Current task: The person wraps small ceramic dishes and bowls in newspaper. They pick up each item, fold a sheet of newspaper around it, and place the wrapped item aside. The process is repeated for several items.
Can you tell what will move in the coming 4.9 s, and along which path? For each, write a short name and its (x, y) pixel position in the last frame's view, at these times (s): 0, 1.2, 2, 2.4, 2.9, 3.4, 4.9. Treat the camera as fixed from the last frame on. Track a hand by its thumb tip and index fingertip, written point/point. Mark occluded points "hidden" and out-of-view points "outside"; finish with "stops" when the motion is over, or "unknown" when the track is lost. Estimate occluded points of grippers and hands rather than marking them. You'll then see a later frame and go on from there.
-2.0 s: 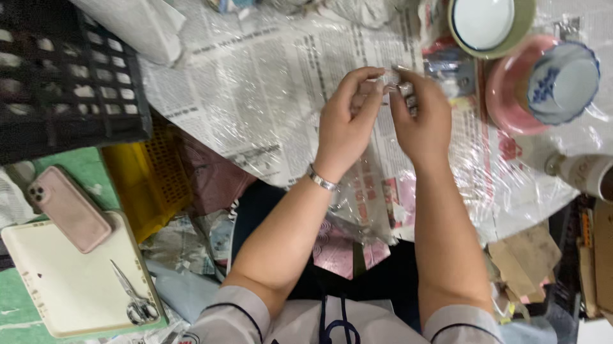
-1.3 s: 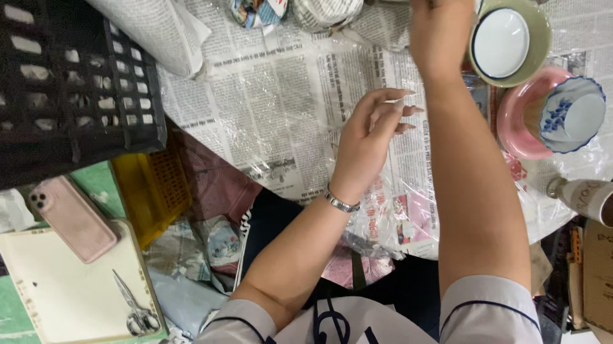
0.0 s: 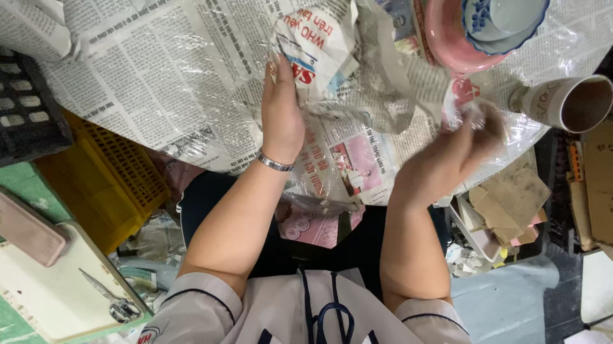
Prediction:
newspaper sheet with blue and red headlines: (345, 55) (389, 84) (394, 90) (380, 81) (344, 66) (345, 77) (315, 68)
small white ceramic bowl: hidden hidden hidden hidden (375, 69) (360, 103) (395, 83)
left hand: (277, 66)/(286, 46) (375, 122)/(354, 42) (327, 69)/(340, 46) (320, 68)/(344, 92) (307, 77)/(325, 78) (280, 67)/(305, 67) (264, 61)/(264, 45)
right hand: (449, 128)/(471, 103) (394, 110)/(390, 98) (424, 104)/(408, 109) (426, 100)/(407, 102) (361, 119)/(373, 106) (389, 102)/(382, 106) (401, 124)/(422, 97)

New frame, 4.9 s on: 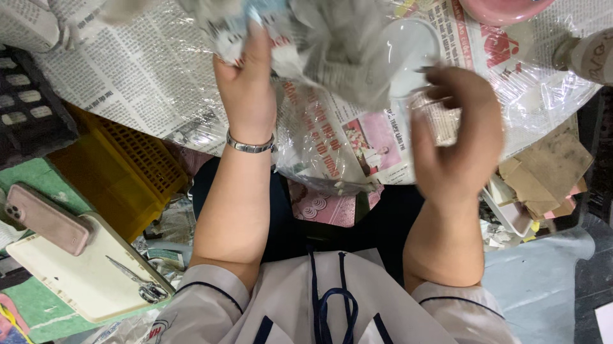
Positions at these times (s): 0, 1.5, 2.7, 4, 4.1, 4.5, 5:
newspaper sheet with blue and red headlines: (311, 43) (377, 74) (386, 112) (376, 110) (335, 83) (354, 104) (344, 87)
left hand: (254, 38)/(254, 18) (347, 166)/(349, 63) (317, 84)/(333, 61) (297, 49)/(316, 32) (294, 51)/(313, 33) (298, 59)/(323, 44) (287, 54)/(301, 44)
right hand: (413, 104)/(439, 71) (403, 81)/(466, 54) (463, 112)/(502, 54) (440, 76)/(454, 49) (417, 68)/(431, 41) (420, 89)/(437, 51) (422, 76)/(444, 53)

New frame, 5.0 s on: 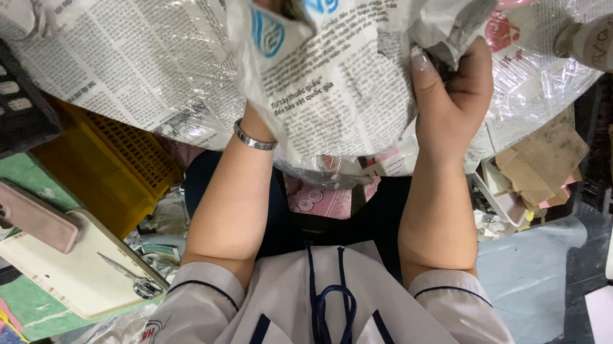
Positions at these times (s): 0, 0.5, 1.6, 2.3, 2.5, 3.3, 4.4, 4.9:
newspaper sheet with blue and red headlines: (340, 76) (348, 56) outside outside outside outside (405, 176) (503, 281)
left hand: (281, 41)/(295, 31) (260, 22)/(285, 11) (287, 3)/outside (280, 9)/(258, 8) (300, 21)/outside (328, 42)/(320, 45) (384, 244)/(394, 231) (431, 311)/(442, 297)
right hand: (422, 64)/(444, 39) (434, 47)/(454, 23) (445, 43)/(430, 40) (457, 34)/(441, 32) (466, 25)/(455, 17) (397, 93)/(399, 63) (422, 207)/(411, 192) (466, 281)/(471, 265)

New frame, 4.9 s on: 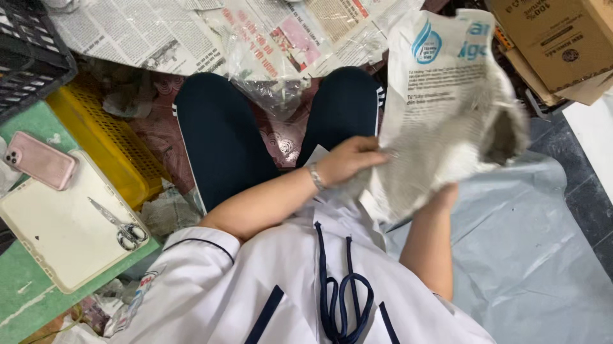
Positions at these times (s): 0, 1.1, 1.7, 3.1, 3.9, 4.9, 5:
newspaper sheet with blue and red headlines: (445, 115) (349, 136) (287, 175) (347, 162) (363, 138) (353, 144) (355, 144)
left hand: (387, 158)/(400, 152) (321, 159)/(314, 131) (342, 181)/(350, 156) (375, 181)/(385, 157) (359, 190)/(371, 158) (326, 108)/(330, 89) (320, 106)/(324, 85)
right hand: (433, 155)/(432, 141) (395, 149)/(395, 145) (372, 156)/(372, 141) (383, 170)/(368, 161) (398, 137)/(425, 118) (390, 157)/(382, 142) (388, 154)/(387, 139)

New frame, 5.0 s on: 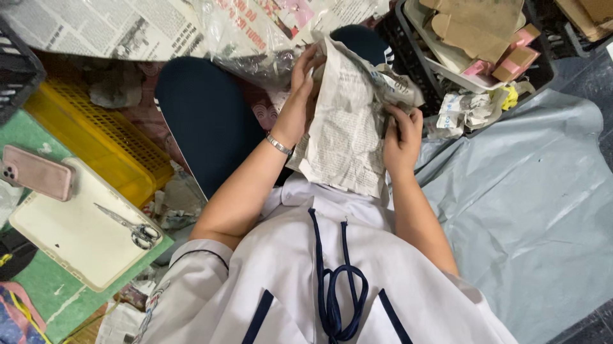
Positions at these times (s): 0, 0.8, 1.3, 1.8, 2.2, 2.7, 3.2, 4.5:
newspaper sheet with blue and red headlines: (352, 119) (360, 122) (343, 128) (348, 131) (347, 133) (346, 145) (351, 147) (349, 139)
left hand: (307, 82)/(311, 51) (349, 101)/(321, 32) (333, 71)/(310, 26) (313, 123)/(294, 87) (289, 149)/(321, 136) (312, 157)/(341, 158) (311, 160)/(327, 158) (305, 151)/(338, 160)
right hand: (391, 126)/(388, 110) (382, 135)/(396, 107) (379, 135)/(394, 110) (388, 139)/(391, 117) (403, 158)/(378, 138) (399, 154)/(377, 144) (386, 168)/(374, 161) (382, 171)/(365, 165)

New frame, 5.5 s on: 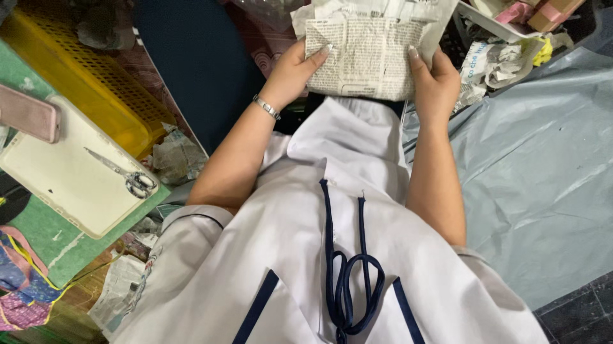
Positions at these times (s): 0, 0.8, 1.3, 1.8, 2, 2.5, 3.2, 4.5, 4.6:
newspaper sheet with blue and red headlines: (369, 53) (373, 48) (382, 46) (375, 47) (376, 44) (376, 51) (375, 80) outside outside
left hand: (327, 51)/(333, 43) (361, 61)/(368, 25) (382, 84)/(397, 43) (373, 60)/(365, 14) (344, 50)/(323, 25) (327, 107)/(308, 78) (340, 102)/(334, 94) outside outside
right hand: (413, 52)/(418, 41) (423, 49)/(426, 48) (380, 102)/(381, 91) (406, 64)/(420, 33) (412, 66)/(431, 38) (373, 109)/(374, 88) (405, 98)/(403, 88) outside outside

